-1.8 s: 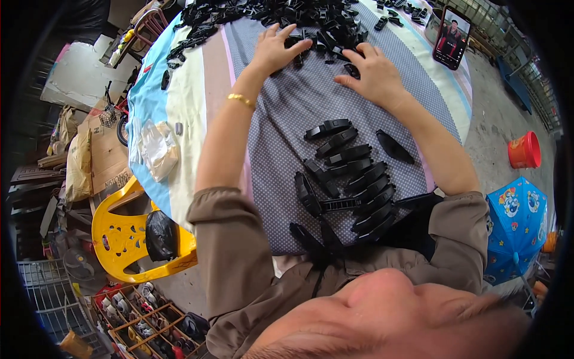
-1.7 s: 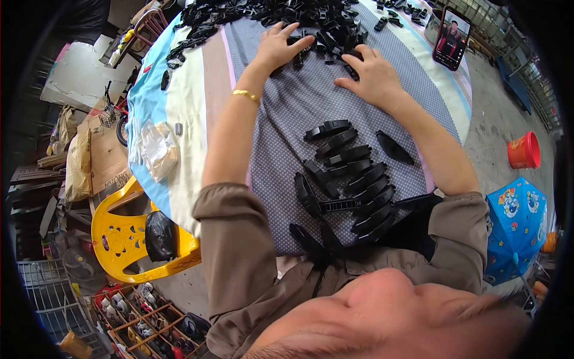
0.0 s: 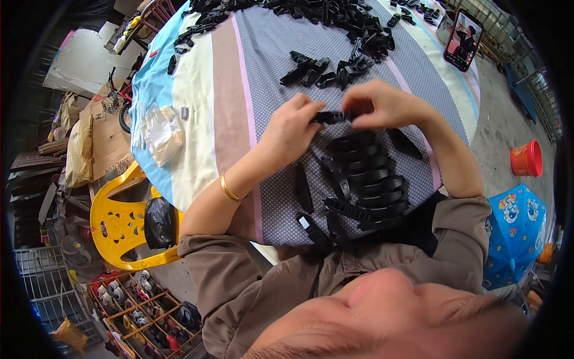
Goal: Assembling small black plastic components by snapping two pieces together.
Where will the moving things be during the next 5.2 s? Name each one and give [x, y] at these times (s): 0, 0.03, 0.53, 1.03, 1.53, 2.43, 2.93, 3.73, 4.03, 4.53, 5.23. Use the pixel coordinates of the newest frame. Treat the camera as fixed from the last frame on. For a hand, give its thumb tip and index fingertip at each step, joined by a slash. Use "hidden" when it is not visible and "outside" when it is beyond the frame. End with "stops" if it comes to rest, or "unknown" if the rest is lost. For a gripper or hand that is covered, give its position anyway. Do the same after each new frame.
long black plastic piece: [326, 118] [323, 111] [320, 111] [321, 117] [325, 115] [336, 132] [336, 132] hidden hidden hidden hidden
small black plastic piece: [351, 114] [348, 105] [348, 105] [350, 92] [339, 113] hidden hidden hidden hidden hidden hidden
long black plastic piece: hidden hidden hidden hidden hidden [311, 94] [322, 115] [323, 112] [336, 123] [336, 123] hidden
left hand: [318, 127]/[322, 108] [319, 125]/[322, 105] [301, 108]/[308, 93] [309, 118]/[315, 107] [321, 125]/[314, 116] [319, 122]/[317, 109] [308, 117]/[325, 106] [320, 121]/[316, 112] [318, 113]/[325, 102] [316, 102]/[323, 90] [314, 119]/[311, 110]
right hand: [354, 121]/[343, 106] [351, 117]/[340, 102] [349, 111]/[344, 97] [356, 102]/[350, 89] [340, 117]/[333, 105] [341, 106]/[335, 90] [349, 86]/[349, 76] [339, 115]/[332, 102] [341, 90]/[330, 76] [344, 87]/[340, 80] [349, 110]/[346, 98]

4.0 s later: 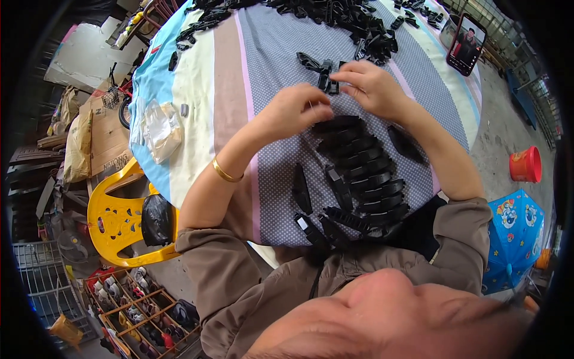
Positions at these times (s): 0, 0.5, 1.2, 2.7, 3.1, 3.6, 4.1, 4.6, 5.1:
long black plastic piece: hidden [324, 104] [326, 111] [340, 126] hidden hidden hidden hidden hidden
long black plastic piece: [309, 62] [309, 62] [309, 62] [322, 103] [326, 106] [335, 115] [335, 115] hidden hidden
long black plastic piece: hidden hidden hidden hidden hidden hidden [309, 78] [320, 97] [327, 99]
left hand: [319, 113]/[326, 103] [318, 102]/[324, 90] [315, 119]/[312, 110] [322, 110]/[323, 97] [323, 114]/[318, 106] [362, 61]/[351, 38] [295, 80]/[303, 74] [318, 103]/[325, 88] [322, 108]/[318, 97]
right hand: [342, 91]/[332, 77] [346, 88]/[342, 81] [351, 112]/[347, 100] [350, 105]/[345, 93] [341, 110]/[336, 100] [376, 71]/[367, 59] [359, 88]/[352, 81] [349, 97]/[340, 83] [343, 100]/[339, 93]

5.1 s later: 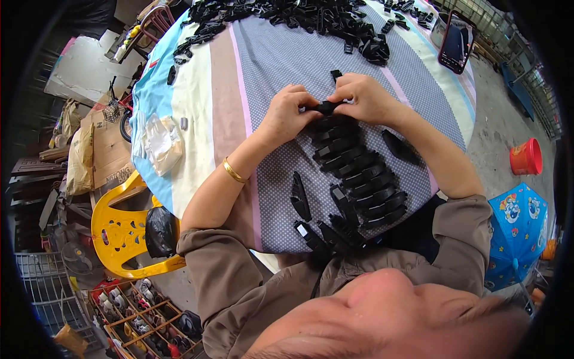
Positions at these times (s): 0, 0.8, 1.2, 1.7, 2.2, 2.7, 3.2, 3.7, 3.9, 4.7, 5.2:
bunch of loose black plastic pieces: hidden [316, 20] [329, 43] [330, 66] [336, 65] stops
small black plastic piece: hidden hidden hidden hidden [362, 83] [351, 116] [348, 136] [348, 116] [343, 121] hidden hidden
left hand: [317, 116]/[313, 106] [310, 9]/[308, 3] [318, 24]/[319, 22] [296, 65]/[300, 57] [321, 122]/[319, 109] [318, 132]/[314, 115] [310, 116]/[316, 100] [318, 130]/[315, 120] [323, 132]/[319, 123] [340, 137]/[337, 119] [328, 136]/[328, 124]
right hand: [337, 108]/[333, 101] [316, 16]/[325, 9] [315, 47]/[335, 48] [355, 69]/[354, 60] [361, 87]/[359, 75] [353, 118]/[344, 109] [356, 141]/[344, 131] [357, 122]/[351, 111] [347, 126]/[342, 115] [371, 77]/[370, 67] [340, 101]/[337, 87]

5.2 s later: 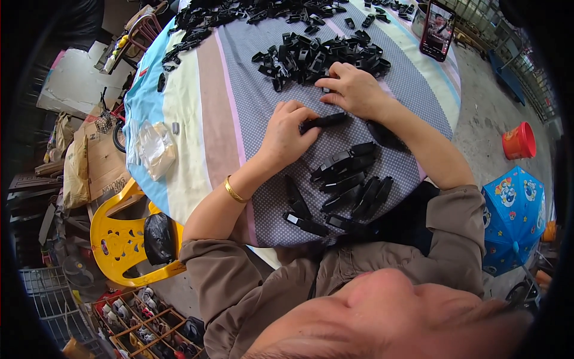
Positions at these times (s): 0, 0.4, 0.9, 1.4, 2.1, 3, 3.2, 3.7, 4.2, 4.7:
long black plastic piece: [324, 121] [321, 121] [309, 116] [313, 114] [325, 119] [326, 133] stops
small black plastic piece: [326, 89] [334, 85] [328, 109] [336, 101] hidden hidden hidden hidden hidden hidden
small black plastic piece: hidden hidden hidden hidden hidden hidden [313, 73] [322, 98] [324, 100] [321, 107]
left hand: [314, 130]/[312, 119] [311, 130]/[311, 119] [306, 124]/[304, 113] [309, 123]/[306, 115] [316, 128]/[315, 116] [303, 116]/[302, 104] [305, 118]/[303, 107] [302, 118]/[297, 106] [301, 119]/[296, 109] [308, 122]/[302, 113]
right hand: [324, 96]/[320, 82] [335, 89]/[325, 76] [327, 115]/[318, 104] [338, 109]/[330, 97] [322, 83]/[316, 80] [312, 83]/[309, 75] [323, 83]/[315, 77] [331, 101]/[322, 94] [331, 106]/[324, 95] [328, 110]/[321, 101]

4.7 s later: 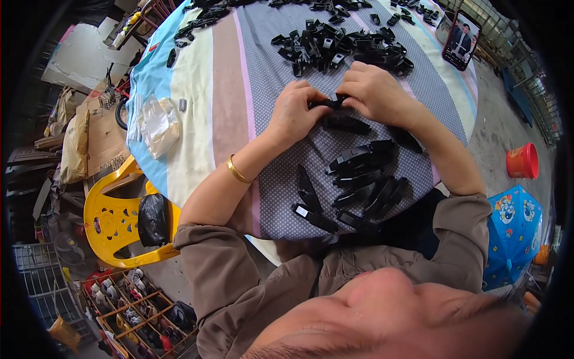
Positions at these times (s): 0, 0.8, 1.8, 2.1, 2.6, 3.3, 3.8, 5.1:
long black plastic piece: [325, 104] [331, 104] [349, 123] hidden hidden hidden hidden hidden
black plastic clip: hidden hidden [335, 98] [338, 116] [351, 130] hidden hidden hidden
long black plastic piece: hidden hidden hidden hidden [317, 102] [320, 106] [323, 106] [332, 127]
small black plastic piece: hidden hidden hidden hidden [339, 90] [342, 101] [340, 98] hidden
left hand: [326, 112]/[321, 103] [330, 113]/[325, 104] [326, 106]/[327, 91] [337, 127]/[336, 114] [318, 115]/[317, 93] [317, 114]/[311, 104] [312, 116]/[310, 105] [302, 55]/[301, 45]
right hand: [348, 103]/[342, 92] [348, 108]/[344, 96] [351, 94]/[345, 87] [346, 107]/[337, 99] [350, 83]/[332, 78] [344, 108]/[342, 93] [346, 101]/[339, 90] [341, 90]/[332, 82]

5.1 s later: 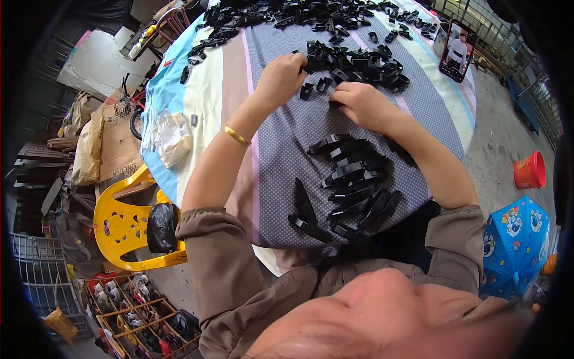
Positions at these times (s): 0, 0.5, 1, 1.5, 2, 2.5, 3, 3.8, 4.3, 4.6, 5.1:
long black plastic piece: [302, 68] [322, 115] [317, 117] hidden hidden hidden hidden hidden hidden hidden hidden
bunch of assembled black clips: [354, 184] [354, 184] [354, 184] [350, 185] [389, 216] hidden hidden hidden hidden hidden hidden
left hand: [303, 75]/[302, 65] [314, 110]/[312, 105] [311, 126]/[310, 115] [311, 162]/[309, 126] [385, 217]/[379, 177] [371, 244]/[387, 236] [321, 211]/[322, 200] [277, 234]/[280, 226] [312, 244]/[318, 237] [296, 232]/[291, 209] [300, 234]/[295, 210]
right hand: [339, 108]/[330, 101] [346, 101]/[342, 91] [344, 116]/[336, 104] [342, 134]/[329, 126] [394, 201]/[387, 180] [418, 246]/[418, 236] outside outside outside outside outside

